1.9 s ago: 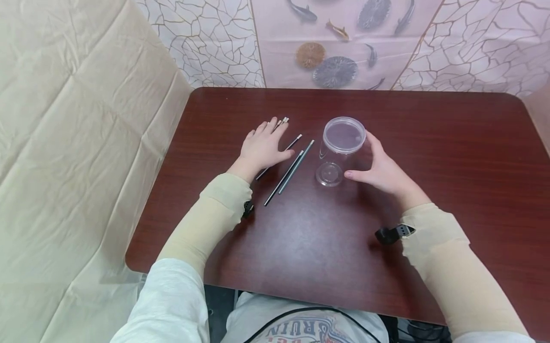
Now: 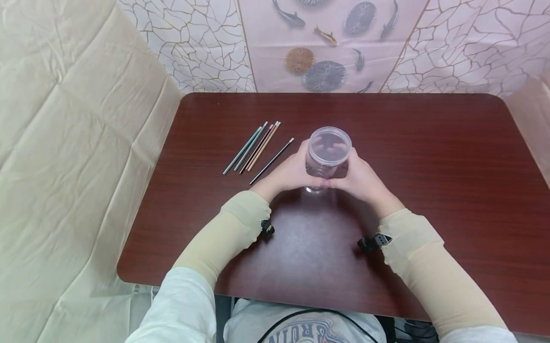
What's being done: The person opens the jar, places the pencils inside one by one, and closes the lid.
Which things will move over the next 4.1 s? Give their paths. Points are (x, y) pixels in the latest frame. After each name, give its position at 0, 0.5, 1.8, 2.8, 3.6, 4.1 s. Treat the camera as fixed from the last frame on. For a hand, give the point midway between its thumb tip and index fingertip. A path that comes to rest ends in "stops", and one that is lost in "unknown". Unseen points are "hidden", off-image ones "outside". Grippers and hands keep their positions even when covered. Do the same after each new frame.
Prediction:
clear round jar lid: (330, 145) (329, 149) (328, 154) stops
right hand: (334, 165) (336, 162) (352, 147) (323, 149) (351, 152) (330, 153)

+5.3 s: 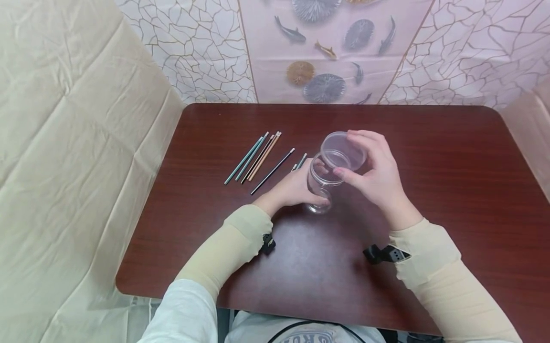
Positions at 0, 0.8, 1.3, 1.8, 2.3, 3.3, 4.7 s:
clear round jar lid: (343, 152) (383, 149) (399, 154) (390, 168) (388, 173) stops
right hand: (347, 154) (383, 152) (397, 156) (388, 171) (386, 178) (391, 176) (338, 173)

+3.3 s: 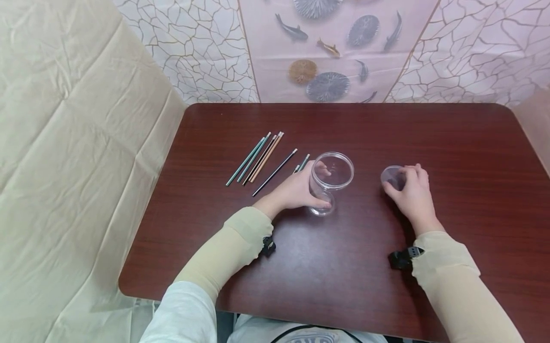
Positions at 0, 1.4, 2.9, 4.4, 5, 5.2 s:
left hand: (333, 186) (332, 186) (329, 185) (275, 157) (260, 153) (254, 154)
right hand: (396, 177) (341, 176) (332, 182) stops

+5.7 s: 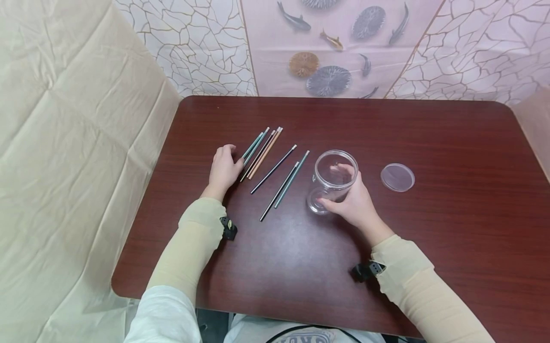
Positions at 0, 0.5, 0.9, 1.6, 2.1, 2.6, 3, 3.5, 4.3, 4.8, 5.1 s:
green pencil: (245, 154) (244, 156) (244, 156) (243, 152) (241, 149) (249, 136) (255, 128) (259, 134) (265, 130) (277, 122) (292, 132)
left hand: (245, 154) (245, 161) (244, 165) (242, 159) (241, 156) (244, 144) (249, 137) (253, 128) (253, 110) (263, 101) (279, 107)

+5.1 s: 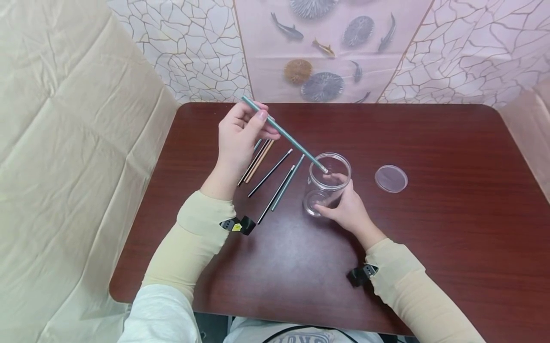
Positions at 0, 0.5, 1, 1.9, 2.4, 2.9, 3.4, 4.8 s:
green pencil: (284, 134) (299, 142) (308, 151) (315, 165) (315, 170) (316, 172) (319, 179) (324, 180)
left hand: (272, 111) (292, 122) (307, 135) (319, 153) (318, 158) (319, 160) (318, 159) (291, 148)

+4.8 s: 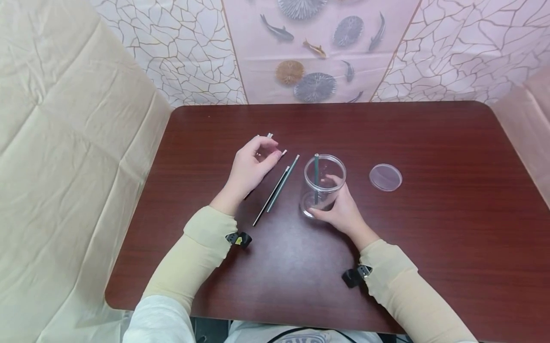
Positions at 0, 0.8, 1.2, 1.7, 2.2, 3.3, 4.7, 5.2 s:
left hand: (283, 150) (259, 147) (249, 151) (242, 152) (239, 157) (240, 164) (241, 174) (239, 175)

